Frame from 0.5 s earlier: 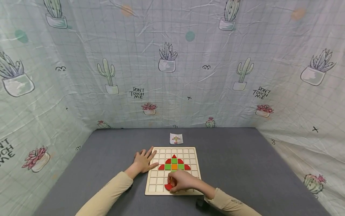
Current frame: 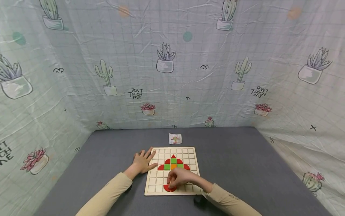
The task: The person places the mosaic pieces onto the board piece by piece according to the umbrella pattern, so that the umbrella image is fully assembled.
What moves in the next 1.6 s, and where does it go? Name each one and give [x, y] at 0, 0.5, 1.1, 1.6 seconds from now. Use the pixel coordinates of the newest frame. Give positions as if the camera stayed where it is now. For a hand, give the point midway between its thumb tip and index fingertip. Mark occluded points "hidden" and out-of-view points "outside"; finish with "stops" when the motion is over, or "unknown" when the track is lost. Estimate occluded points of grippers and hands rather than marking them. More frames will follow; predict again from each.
right hand: [168, 188] [168, 188] [170, 187] [176, 182]

